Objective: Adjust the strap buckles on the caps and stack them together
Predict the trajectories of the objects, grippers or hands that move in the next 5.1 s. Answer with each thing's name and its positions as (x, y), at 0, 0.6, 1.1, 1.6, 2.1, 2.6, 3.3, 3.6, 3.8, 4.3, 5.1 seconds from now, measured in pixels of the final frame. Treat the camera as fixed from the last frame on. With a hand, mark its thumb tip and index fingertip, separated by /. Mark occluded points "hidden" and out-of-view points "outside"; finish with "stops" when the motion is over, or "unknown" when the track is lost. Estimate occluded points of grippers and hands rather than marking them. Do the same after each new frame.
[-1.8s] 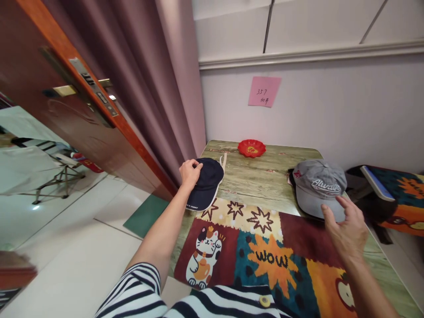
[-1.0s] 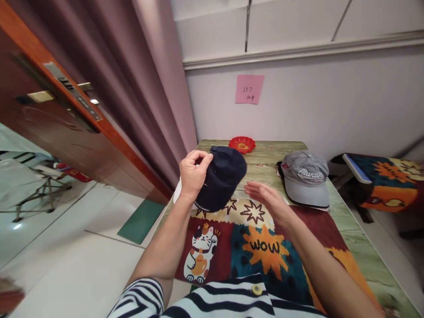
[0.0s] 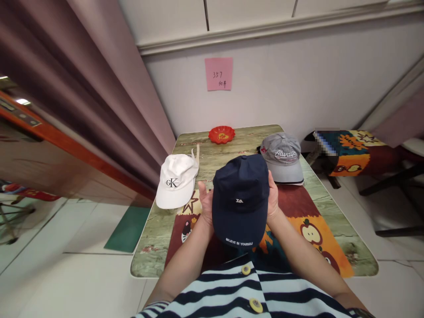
navy baseball cap: (240, 201) (241, 202) (234, 176) (230, 187) (231, 193) (232, 195) (234, 194) (236, 189) (234, 190) (233, 193) (232, 180)
left hand: (200, 182)/(229, 178) (204, 173)/(228, 171) (219, 169)/(218, 163) (224, 183)/(225, 182) (229, 178)/(231, 176) (232, 180)/(229, 178) (227, 181)/(230, 178) (227, 181)/(225, 177) (229, 183)/(226, 179) (222, 190)/(223, 188) (217, 169)/(213, 167)
right hand: (266, 170)/(247, 170) (267, 169)/(245, 172) (252, 175)/(252, 162) (246, 184)/(247, 189) (241, 178)/(241, 179) (232, 177)/(235, 181) (236, 174)/(236, 180) (248, 168)/(246, 173) (241, 177)/(239, 183) (244, 174)/(245, 182) (260, 153)/(261, 159)

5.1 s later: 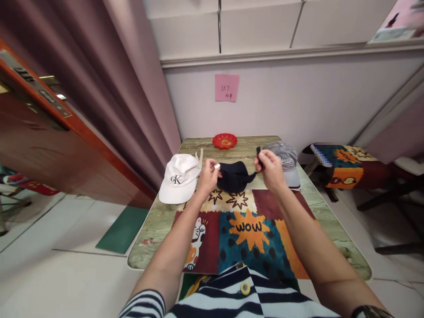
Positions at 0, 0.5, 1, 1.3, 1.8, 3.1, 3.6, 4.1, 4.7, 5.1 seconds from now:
left hand: (221, 167)/(216, 165) (227, 185)/(227, 181) (230, 177)/(228, 175) (230, 177)/(228, 174) (229, 176)/(228, 172) (231, 179)/(227, 177) (230, 178)/(227, 176) (228, 176)/(226, 176) (220, 173)/(223, 172) (223, 174)/(224, 173)
right hand: (260, 152)/(261, 158) (232, 186)/(233, 192) (233, 172)/(233, 177) (233, 172)/(234, 178) (233, 171)/(234, 178) (234, 169)/(235, 175) (230, 176)/(230, 178) (228, 173)/(228, 176) (230, 170)/(229, 175) (229, 173)/(229, 180)

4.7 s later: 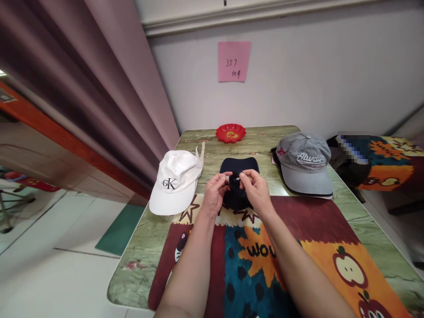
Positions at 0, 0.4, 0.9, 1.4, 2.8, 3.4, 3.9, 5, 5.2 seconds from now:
left hand: (227, 177)/(229, 175) (230, 178)/(231, 176) (231, 178)/(232, 177) (231, 178)/(233, 177) (234, 179)/(236, 178) (230, 178)/(232, 176) (238, 186)/(235, 177) stops
right hand: (241, 173)/(239, 179) (238, 178)/(238, 185) (239, 178)/(239, 185) (238, 178)/(240, 186) (241, 180)/(241, 184) (240, 182)/(241, 185) (242, 181)/(240, 184) (247, 180)/(247, 186) (246, 180)/(246, 186)

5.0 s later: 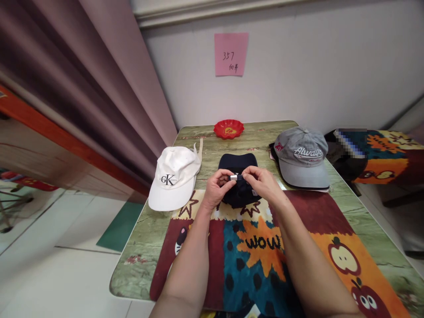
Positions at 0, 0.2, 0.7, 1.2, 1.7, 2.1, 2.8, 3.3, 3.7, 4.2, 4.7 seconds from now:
left hand: (236, 182)/(232, 177) (237, 182)/(233, 177) (233, 179)/(229, 174) (234, 182)/(230, 176) (231, 178)/(230, 176) (232, 178)/(230, 178) (232, 177)/(230, 168) (236, 180)/(234, 174) (238, 181)/(237, 177) (239, 180)/(241, 176) (233, 178)/(230, 174)
right hand: (244, 175)/(245, 181) (243, 175)/(244, 181) (240, 178)/(241, 180) (240, 178)/(239, 183) (236, 178)/(237, 181) (235, 186)/(234, 175) (237, 183)/(232, 175) (245, 183)/(242, 180) (247, 194)/(242, 181) (249, 188)/(243, 182) (241, 178)/(239, 180)

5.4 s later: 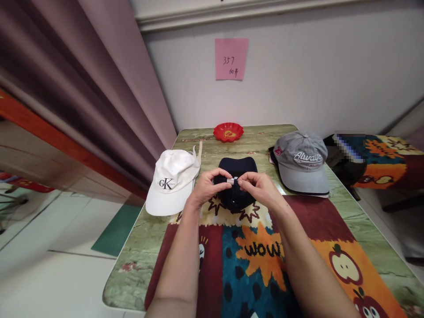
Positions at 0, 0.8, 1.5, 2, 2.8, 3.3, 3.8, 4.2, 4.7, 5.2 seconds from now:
navy baseball cap: (237, 184) (236, 184) (236, 182) (236, 183) (235, 179) (245, 194) (253, 189) (241, 185) (211, 167) (308, 125)
left hand: (232, 185)/(230, 179) (233, 185)/(232, 180) (225, 180)/(224, 182) (225, 181)/(223, 182) (203, 167)/(204, 161) (199, 162)/(216, 152) (214, 164)/(236, 160) (208, 164)/(228, 160) (178, 165)/(191, 153) (222, 166)/(234, 167)
right hand: (238, 181)/(238, 187) (235, 184)/(236, 187) (247, 176)/(249, 187) (252, 194)/(248, 183) (265, 170)/(260, 165) (277, 165)/(270, 162) unknown

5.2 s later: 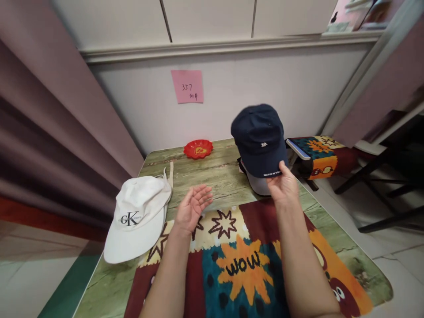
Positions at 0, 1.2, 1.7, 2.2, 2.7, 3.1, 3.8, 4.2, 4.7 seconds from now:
navy baseball cap: (260, 140) (266, 159) (263, 157) (263, 161) (260, 169) stops
white CK baseball cap: (136, 217) (136, 217) (136, 217) (136, 217) (139, 217) (135, 216) (209, 198) (219, 207) (218, 215)
left hand: (193, 188)/(205, 187) (205, 197)/(207, 196) (205, 197)/(207, 197) (199, 192)/(198, 192) (139, 202)/(127, 203) (122, 205)/(121, 207) (188, 188)/(188, 187) (176, 186)/(202, 189) (172, 188)/(200, 184)
right hand: (278, 162)/(278, 159) (279, 170)/(287, 169) (258, 175)/(284, 165) (256, 178)/(286, 168) (242, 173)/(256, 160) (234, 176)/(239, 167) (227, 175)/(208, 175) (241, 173)/(216, 174) (241, 171)/(215, 175)

